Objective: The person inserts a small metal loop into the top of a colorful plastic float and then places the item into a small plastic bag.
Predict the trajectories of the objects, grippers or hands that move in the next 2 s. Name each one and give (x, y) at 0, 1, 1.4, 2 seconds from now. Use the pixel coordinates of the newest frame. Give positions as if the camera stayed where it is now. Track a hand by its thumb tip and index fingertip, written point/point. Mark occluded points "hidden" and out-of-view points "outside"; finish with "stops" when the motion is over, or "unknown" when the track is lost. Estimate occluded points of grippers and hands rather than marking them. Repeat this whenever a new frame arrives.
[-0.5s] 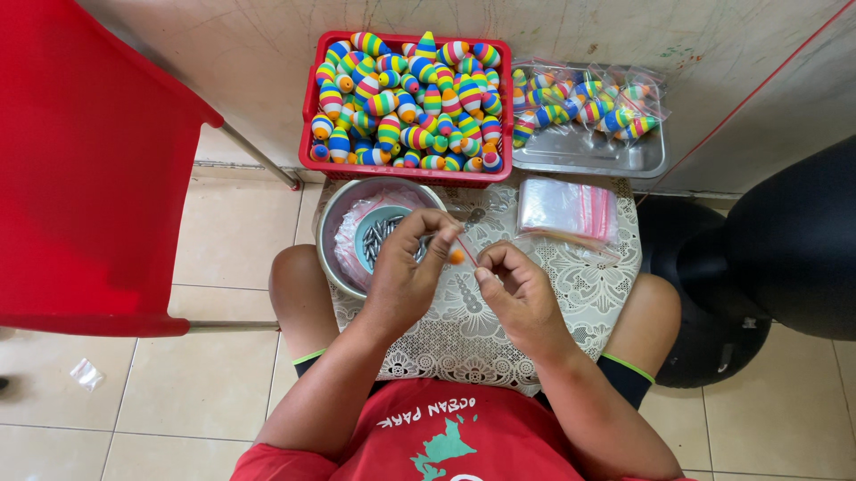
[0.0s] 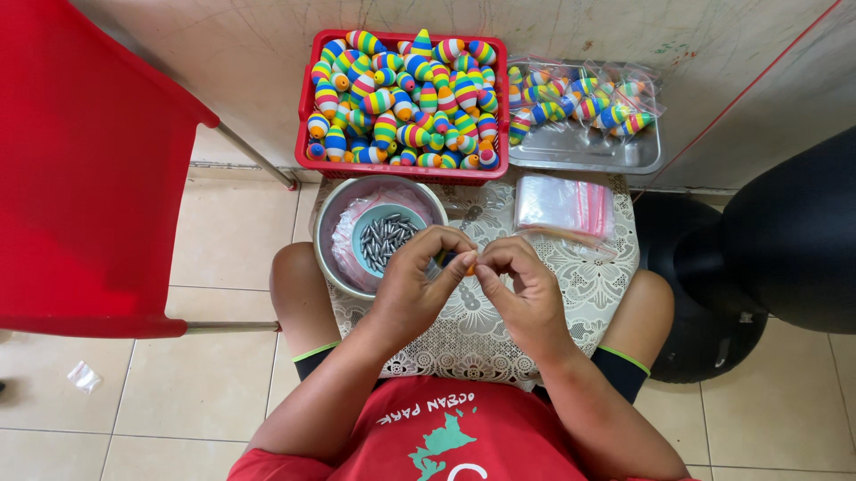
striped float in small clear zip bag: (457, 263) (464, 268) (475, 266) (670, 167)
left hand: (475, 254)/(471, 259) (482, 258)/(479, 258) (477, 260)/(471, 221) (461, 247)/(458, 218)
right hand: (478, 265)/(479, 264) (485, 272)/(485, 272) (495, 272)/(494, 272) (694, 174)/(695, 174)

